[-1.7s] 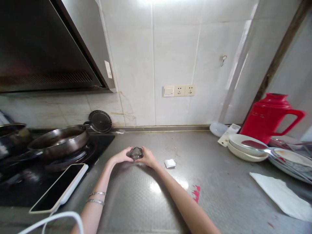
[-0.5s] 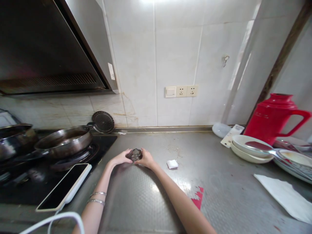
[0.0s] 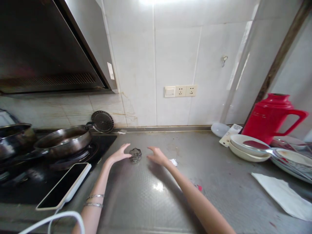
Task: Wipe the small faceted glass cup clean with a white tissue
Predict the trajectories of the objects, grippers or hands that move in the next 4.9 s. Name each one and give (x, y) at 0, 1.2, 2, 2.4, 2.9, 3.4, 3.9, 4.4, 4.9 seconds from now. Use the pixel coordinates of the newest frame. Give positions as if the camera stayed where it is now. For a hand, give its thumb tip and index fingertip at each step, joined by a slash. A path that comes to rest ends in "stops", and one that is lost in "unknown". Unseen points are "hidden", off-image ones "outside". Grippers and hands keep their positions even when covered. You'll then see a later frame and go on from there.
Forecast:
small folded white tissue: (174, 162) (161, 168) (144, 166) (142, 165) (145, 167) (139, 165) (135, 161) (134, 162) (134, 159)
left hand: (131, 155)/(130, 145) (160, 166)/(160, 164) (146, 168)/(143, 160) (145, 169)/(143, 161) (143, 168)/(141, 161) (138, 169)/(139, 170) (129, 160)/(128, 161) (135, 167)/(127, 150) (134, 161)/(134, 152)
right hand: (148, 157)/(146, 148) (165, 164)/(162, 165) (148, 167)/(141, 163) (147, 165)/(141, 162) (145, 164)/(142, 161) (146, 160)/(142, 153) (145, 158)/(140, 151) (136, 168)/(139, 146) (135, 163)/(136, 149)

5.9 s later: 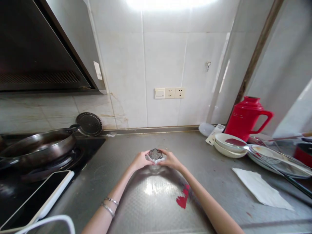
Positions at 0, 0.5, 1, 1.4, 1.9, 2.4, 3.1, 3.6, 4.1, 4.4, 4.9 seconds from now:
small faceted glass cup: (156, 155) (161, 159) (161, 159) (161, 159) (161, 160) (161, 160) (161, 160) (160, 160) (160, 159) (160, 158) (157, 156)
small folded white tissue: (155, 161) (161, 165) (161, 165) (161, 165) (160, 167) (160, 161) (162, 154) (170, 147) (172, 150) (167, 147) (158, 152)
left hand: (155, 165)/(154, 152) (161, 169)/(159, 156) (161, 169)/(157, 154) (160, 169)/(157, 154) (156, 171)/(154, 155) (151, 151)/(150, 156) (159, 156)/(160, 160) (162, 169)/(155, 152) (165, 168)/(159, 155) (165, 167)/(159, 153) (162, 164)/(155, 150)
right hand: (158, 164)/(157, 150) (162, 168)/(160, 153) (162, 168)/(160, 154) (163, 168)/(160, 153) (168, 167)/(168, 159) (166, 160)/(168, 161) (164, 157)/(164, 148) (172, 147)/(170, 146) (174, 146)/(171, 149) (169, 148)/(166, 147) (166, 159)/(157, 157)

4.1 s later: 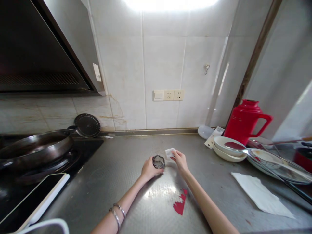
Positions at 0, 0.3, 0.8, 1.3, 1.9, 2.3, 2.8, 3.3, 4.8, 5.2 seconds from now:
small faceted glass cup: (158, 162) (157, 161) (155, 159) (157, 161) (158, 161) (158, 161) (160, 160) (157, 164) (155, 167) (152, 163)
small folded white tissue: (170, 153) (165, 150) (156, 155) (157, 160) (158, 161) (159, 162) (159, 160) (156, 163) (155, 166) (152, 164)
left hand: (163, 171)/(157, 158) (162, 170)/(157, 156) (160, 168)/(153, 153) (161, 170)/(156, 154) (162, 169)/(155, 154) (165, 171)/(156, 154) (155, 159)/(154, 148) (154, 153)/(162, 161) (154, 153)/(158, 159) (149, 152)/(152, 156)
right hand: (172, 149)/(169, 152) (167, 151)/(164, 150) (164, 162)/(154, 160) (166, 169)/(159, 163) (167, 169)/(161, 171) (165, 165)/(166, 167) (166, 164)/(168, 166) (163, 167)/(163, 170) (158, 174)/(157, 176) (151, 176)/(147, 171)

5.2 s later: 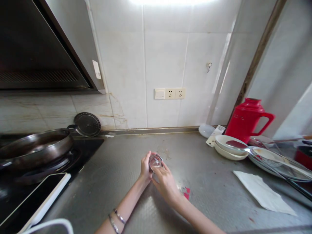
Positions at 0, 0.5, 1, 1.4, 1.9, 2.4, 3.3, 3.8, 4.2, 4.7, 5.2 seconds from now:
left hand: (152, 151)/(155, 155) (153, 150)/(164, 156) (157, 154)/(163, 161) (152, 153)/(158, 154) (152, 151)/(161, 153) (153, 152)/(159, 155) (149, 151)/(158, 150) (154, 152)/(161, 156) (148, 151)/(154, 152) (150, 152)/(160, 156) unknown
right hand: (155, 175)/(150, 170) (162, 171)/(161, 174) (163, 171)/(163, 174) (160, 173)/(153, 169) (161, 167)/(158, 170) (164, 168)/(157, 172) (159, 167)/(157, 168) (165, 169)/(161, 173) (154, 173)/(148, 166) (161, 169)/(156, 171) (162, 173)/(155, 172)

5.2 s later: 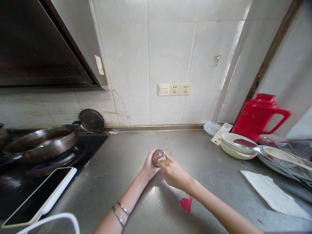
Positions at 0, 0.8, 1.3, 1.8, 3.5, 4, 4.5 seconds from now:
small faceted glass cup: (159, 160) (159, 160) (158, 160) (157, 157) hidden (153, 156) (158, 159)
small folded white tissue: (160, 159) (159, 161) (159, 161) (159, 157) (162, 161) (154, 158) (160, 159)
right hand: (166, 171)/(158, 169) (166, 167)/(160, 171) (162, 171)/(155, 168) (160, 165)/(154, 166) (165, 170)/(165, 175) (154, 165)/(149, 166) (168, 166)/(162, 170)

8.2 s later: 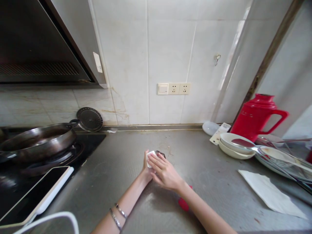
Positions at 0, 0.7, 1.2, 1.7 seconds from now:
small faceted glass cup: (157, 158) (153, 157) stops
small folded white tissue: (151, 158) (159, 151) (156, 154) (154, 157)
left hand: (149, 154)/(157, 152) (146, 148)/(156, 149) stops
right hand: (152, 174)/(146, 160) (161, 162)/(154, 152) (158, 167)/(152, 157) (159, 163)/(153, 159)

